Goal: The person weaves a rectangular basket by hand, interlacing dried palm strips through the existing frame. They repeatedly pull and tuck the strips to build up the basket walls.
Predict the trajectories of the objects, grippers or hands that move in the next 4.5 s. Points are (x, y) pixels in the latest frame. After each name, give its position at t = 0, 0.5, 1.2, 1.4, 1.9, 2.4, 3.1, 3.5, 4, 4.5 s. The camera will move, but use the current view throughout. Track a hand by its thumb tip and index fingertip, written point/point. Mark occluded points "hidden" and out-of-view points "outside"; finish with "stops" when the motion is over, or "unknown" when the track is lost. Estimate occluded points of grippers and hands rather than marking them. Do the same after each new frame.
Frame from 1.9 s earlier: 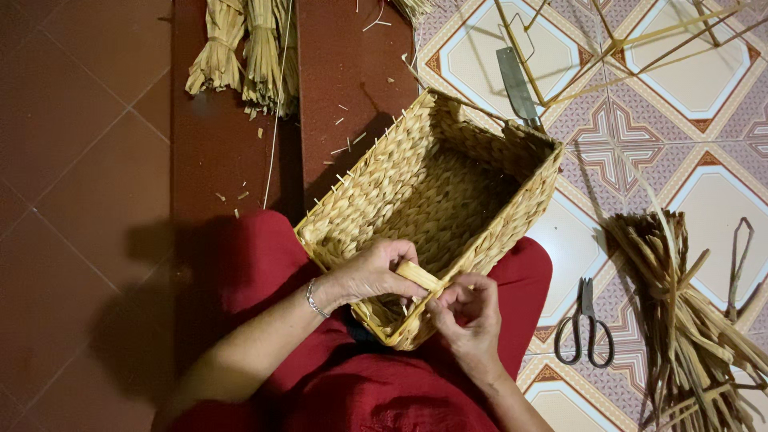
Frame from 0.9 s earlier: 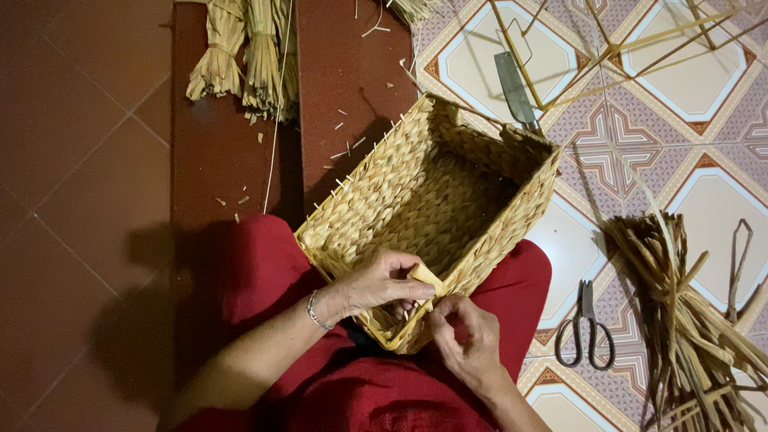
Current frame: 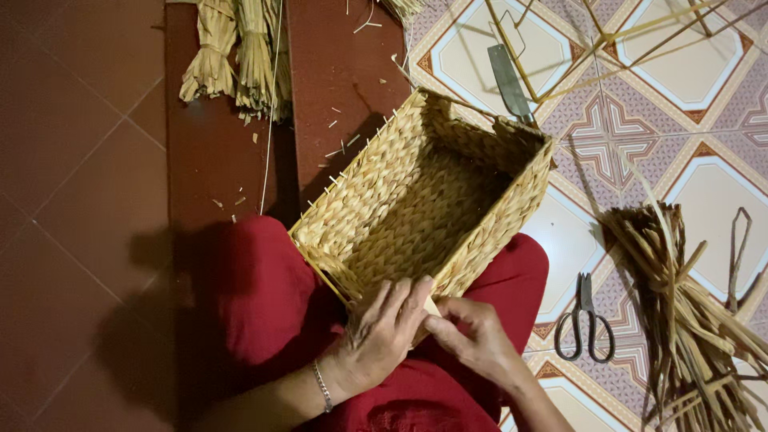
short dried palm strip: (431, 306) (428, 314) (392, 276) (390, 267) (409, 287) (409, 287) (413, 290) (416, 290) (414, 288) (430, 327)
left hand: (418, 317)/(423, 278) (416, 312)/(416, 295) (412, 293)/(411, 288) (398, 278)/(398, 256) (385, 280)/(398, 272) (401, 295)/(407, 281) (409, 309)/(409, 294) (413, 307)/(411, 296) (408, 303)/(416, 287) (415, 303)/(414, 297)
right hand: (433, 321)/(436, 321) (423, 331)/(439, 349) (438, 304)/(427, 296) (426, 298)/(422, 277) (425, 310)/(432, 265) (422, 317)/(436, 266) (424, 316)/(454, 262) (424, 314)/(440, 304) (422, 313)/(432, 320) (448, 344)/(451, 343)

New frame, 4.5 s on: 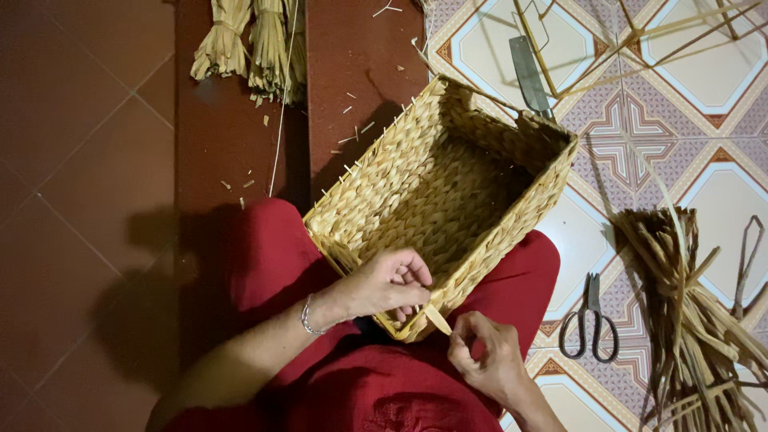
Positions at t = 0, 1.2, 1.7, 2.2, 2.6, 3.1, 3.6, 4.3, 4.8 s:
short dried palm strip: (437, 318) (441, 325) (443, 317) (436, 318) (437, 319) (405, 271) (416, 286) stops
left hand: (424, 293)/(423, 287) (421, 313)/(408, 317) (412, 320)/(401, 311) (422, 310)/(419, 298) (416, 312)/(417, 302) (409, 276)/(405, 274) (405, 278)/(414, 274) (415, 289)/(419, 280) (417, 291)/(428, 278)
right hand: (453, 336)/(456, 335) (447, 328)/(457, 347) (448, 314)/(439, 326) (442, 323)/(447, 341) (446, 326)/(451, 345) (428, 290)/(425, 278) (427, 304)/(430, 266) (427, 306)/(439, 264) (426, 304)/(432, 299)

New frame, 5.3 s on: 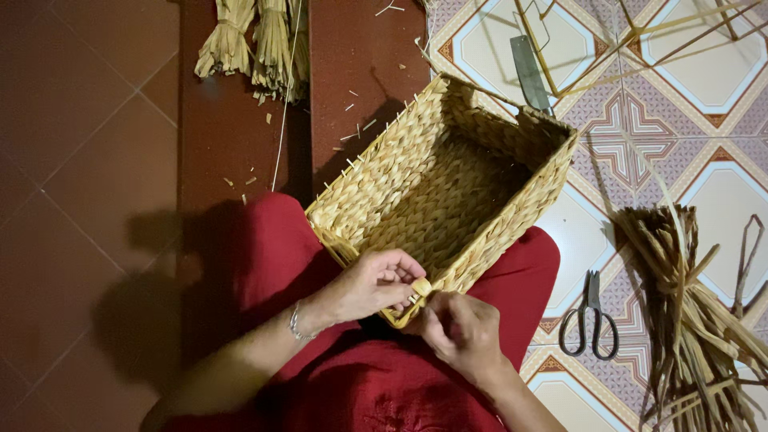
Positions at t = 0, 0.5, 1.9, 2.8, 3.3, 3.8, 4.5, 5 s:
rectangular woven basket: (440, 202) (438, 199) (440, 194) (439, 186) (432, 164) (438, 175) (460, 181) (456, 185)
short dried palm strip: (422, 288) (426, 313) (406, 292) hidden hidden hidden hidden hidden
long pale palm strip: (680, 234) (680, 234) (680, 234) (680, 234) (680, 234) (682, 262) (665, 323) (595, 294)
left hand: (414, 293)/(420, 279) (417, 309)/(419, 287) (407, 288)/(407, 283) (403, 286)/(401, 276) (432, 266)/(432, 256) (411, 270)/(414, 266) (437, 276)/(439, 270) (440, 282)/(441, 276)
right hand: (433, 308)/(438, 315) (445, 315)/(439, 318) (433, 298)/(442, 293) (409, 322)/(466, 275) (430, 304)/(468, 254) (630, 169)/(648, 157) (585, 235)/(580, 222) (475, 289)/(472, 281)

